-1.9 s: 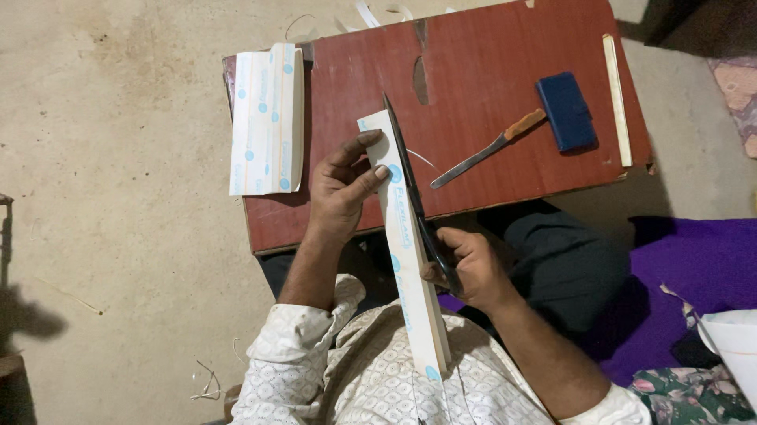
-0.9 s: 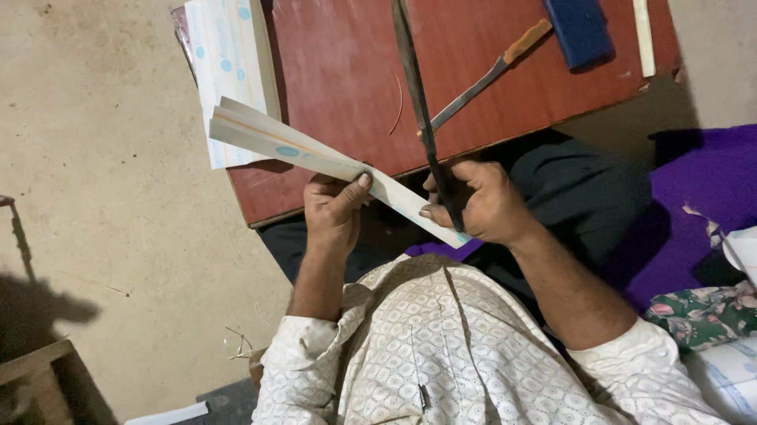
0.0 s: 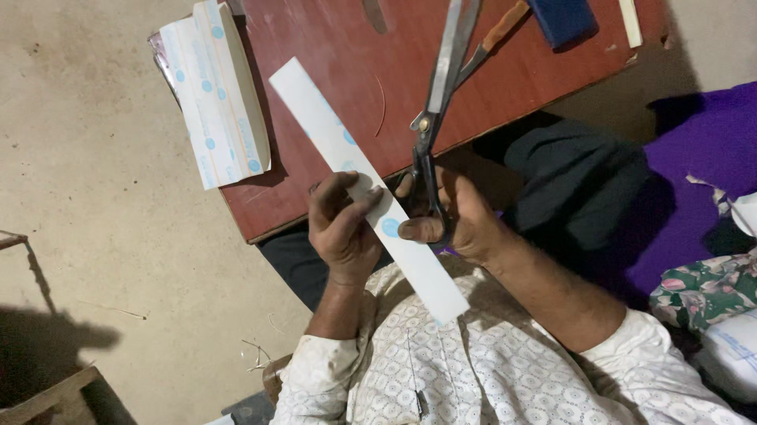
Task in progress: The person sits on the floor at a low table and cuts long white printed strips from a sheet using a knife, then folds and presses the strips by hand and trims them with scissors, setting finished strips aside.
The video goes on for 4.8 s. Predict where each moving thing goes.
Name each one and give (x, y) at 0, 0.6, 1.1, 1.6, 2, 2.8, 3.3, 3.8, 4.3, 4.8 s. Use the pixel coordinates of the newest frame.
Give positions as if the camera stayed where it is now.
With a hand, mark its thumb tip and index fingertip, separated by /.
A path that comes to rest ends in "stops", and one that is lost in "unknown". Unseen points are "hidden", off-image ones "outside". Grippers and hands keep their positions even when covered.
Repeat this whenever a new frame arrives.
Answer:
large black tailor's scissors: (428, 130) (397, 179) (406, 161) (383, 180) (398, 150) outside (609, 22) (609, 22) (609, 22) hidden
long knife with orange wooden handle: (473, 64) (473, 64) (473, 64) (473, 64) (473, 64) (473, 64) (473, 64) (482, 95) (504, 112) (523, 115)
folded white strip with blue print: (369, 195) (364, 205) (359, 215) (362, 216) (380, 208) (337, 160) (354, 150) (345, 177) (351, 177) (366, 150)
left hand: (385, 199)/(373, 194) (345, 205)/(334, 187) (349, 222)/(335, 209) (316, 218)/(314, 205) (297, 187)/(299, 182) (277, 190)/(288, 182) (355, 179)/(346, 176) (397, 162)/(385, 136) (401, 161)/(393, 143) (425, 142)/(432, 121)
right hand: (408, 230)/(410, 194) (415, 228)/(420, 201) (428, 226)/(434, 198) (437, 228)/(439, 203) (437, 209)/(445, 187) (586, 64)/(623, 47) (544, 51)/(539, 30) (513, 75)/(515, 68) (531, 116)/(549, 114) (535, 122)/(563, 114)

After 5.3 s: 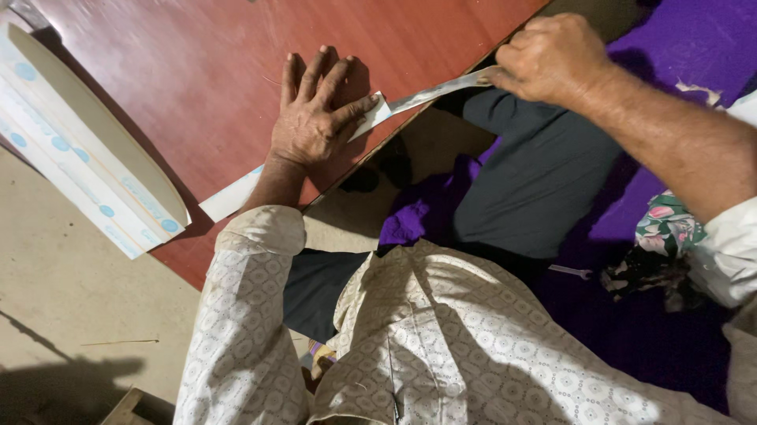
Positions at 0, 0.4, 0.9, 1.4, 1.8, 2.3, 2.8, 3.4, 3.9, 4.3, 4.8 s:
long knife with orange wooden handle: (464, 81) (412, 118) (439, 92) (393, 140) (399, 130) (402, 126) (371, 164) (399, 134) (371, 161) (339, 209) (421, 171)
folded white strip with blue print: (296, 157) (296, 157) (330, 143) (334, 143) (341, 142) (350, 141) (352, 142) (387, 119) (390, 113) (386, 112) (317, 57)
left hand: (363, 122)/(377, 99) (365, 121)/(380, 95) (354, 134)/(364, 108) (352, 139)/(362, 110) (352, 148)/(352, 122) (343, 168)/(342, 136) (337, 162)/(346, 131) (346, 157)/(348, 131) (348, 157)/(349, 130) (351, 149)/(341, 117) (298, 122)/(247, 56)
right hand: (484, 80)/(519, 65) (424, 120)/(451, 109) (454, 87)/(482, 75) (403, 139)/(429, 129) (411, 127)/(437, 113) (418, 125)/(446, 109) (379, 163)/(406, 155) (416, 129)/(442, 121) (384, 160)/(408, 153) (351, 209)/(376, 195) (451, 167)/(481, 160)

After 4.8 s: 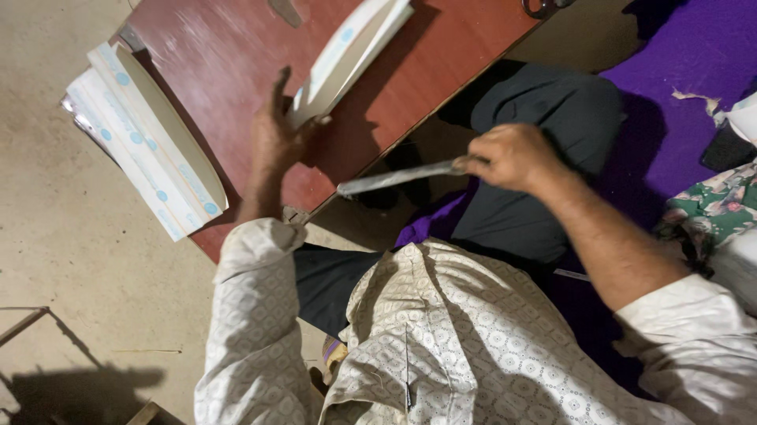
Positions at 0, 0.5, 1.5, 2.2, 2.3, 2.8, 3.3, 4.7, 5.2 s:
long knife with orange wooden handle: (432, 170) (486, 61) (488, 57) (485, 51) (484, 50) (487, 45) (464, 87) (447, 109) (442, 114)
folded white strip with blue print: (343, 65) (341, 84) (341, 84) (397, 149) (383, 174) (259, 55) (322, 160) (363, 140) (363, 140)
curled white strip: hidden (320, 109) (278, 122) (278, 122) (278, 122) (212, 91) (224, 99) (224, 99) outside
left hand: (326, 128)/(288, 72) (310, 100)/(289, 68) (288, 113)/(283, 98) (433, 154)/(443, 111) (430, 183)/(438, 141) (308, 73)/(306, 62) (365, 138)/(359, 129) (339, 132)/(335, 124) (291, 46)/(280, 26)
right hand: (460, 167)/(488, 161) (529, 68)/(548, 77) (533, 69)/(549, 80) (536, 67)/(548, 78) (535, 66)/(549, 79) (536, 63)/(551, 76) (498, 86)/(528, 84) (464, 106)/(489, 94) (458, 110)/(483, 99)

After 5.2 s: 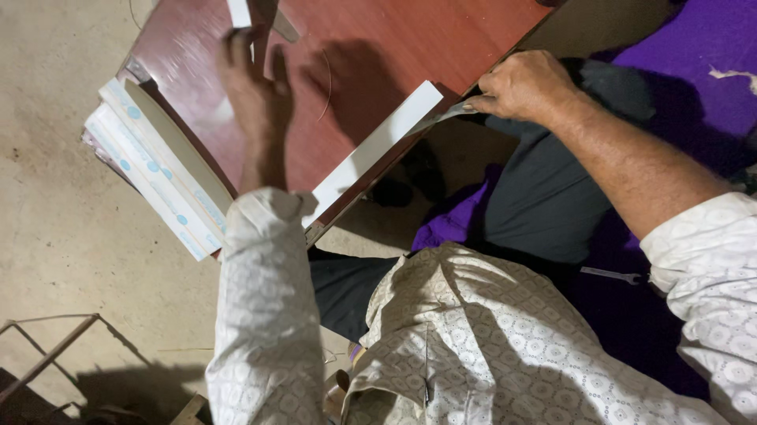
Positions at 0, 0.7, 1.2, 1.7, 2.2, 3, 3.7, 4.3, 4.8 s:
long knife with orange wooden handle: (452, 112) (457, 110) (420, 142) (433, 134) (358, 249) (416, 205) (416, 217) (460, 93) (475, 70)
folded white strip with blue print: (369, 151) (377, 150) (383, 134) (400, 129) (399, 128) (286, 84) (274, 37) (340, 147) (341, 161)
curled white strip: (240, 14) (212, 41) stops
curled white strip: hidden hidden hidden hidden hidden (375, 130) (231, 11) (243, 80) (243, 80)
left hand: (290, 61)/(277, 43) (385, 159)/(388, 132) (395, 149)/(396, 120) (376, 171)/(375, 144) (376, 170)/(373, 142) (276, 162)/(270, 133) (273, 66)/(273, 57) (314, 149)/(307, 134) (393, 132)/(385, 114)
right hand: (469, 107)/(495, 93) (470, 111)/(495, 93) (431, 142)/(458, 129) (450, 131)/(476, 119) (377, 230)/(382, 226) (439, 194)/(463, 184) (446, 201)/(462, 192) (506, 87)/(528, 81) (507, 59)/(534, 50)

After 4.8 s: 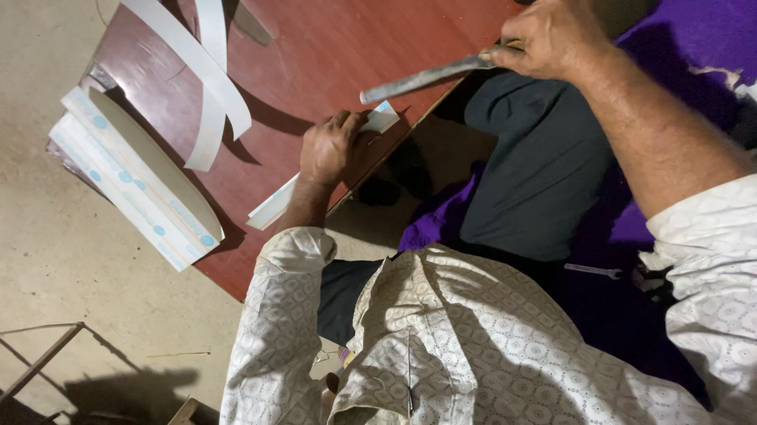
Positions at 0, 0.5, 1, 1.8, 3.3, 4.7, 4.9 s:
long knife with orange wooden handle: (455, 68) (456, 89) (417, 127) (432, 118) (416, 132) (444, 164) (494, 128)
folded white strip with blue print: (322, 165) (320, 168) (319, 169) (341, 153) (383, 126) (367, 123) (367, 120)
left hand: (374, 134)/(365, 116) (375, 138)/(385, 110) (377, 134)/(387, 111) (374, 136)/(382, 111) (358, 152)/(369, 132) (348, 165)/(342, 119) (339, 170)/(322, 124)
right hand: (487, 57)/(514, 47) (483, 76)/(514, 61) (431, 125)/(454, 109) (445, 117)/(468, 102) (432, 130)/(457, 116) (468, 161)/(488, 147) (539, 132)/(559, 125)

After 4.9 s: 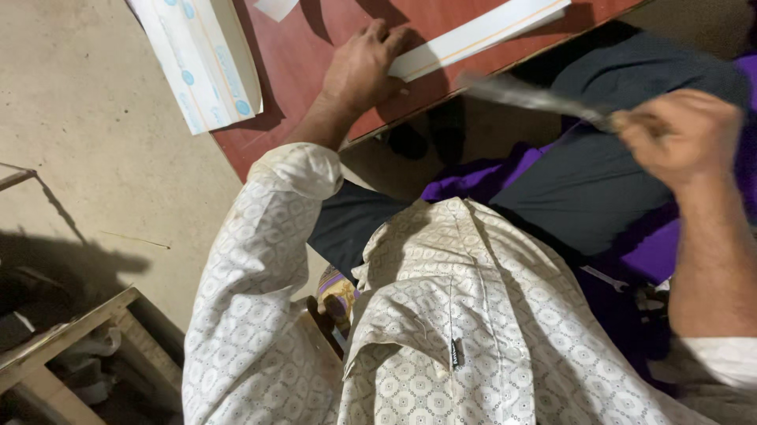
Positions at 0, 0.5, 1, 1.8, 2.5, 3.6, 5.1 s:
long knife with orange wooden handle: (568, 109) (701, 40) (688, 38) (692, 39) (700, 38) outside outside
folded white strip with blue print: (455, 45) (411, 28) outside outside outside outside outside
tightly curled white strip: hidden (456, 32) outside outside outside hidden (494, 122)
left hand: (401, 90)/(407, 30) (388, 94)/(376, 79) outside outside (393, 5)/outside (355, 41)/(314, 9) outside
right hand: (620, 124)/(640, 124) (713, 110)/(707, 121) (697, 104)/(698, 119) (698, 99)/(698, 118) (705, 89)/(705, 107) (466, 106)/(470, 110) (482, 150)/(485, 145)

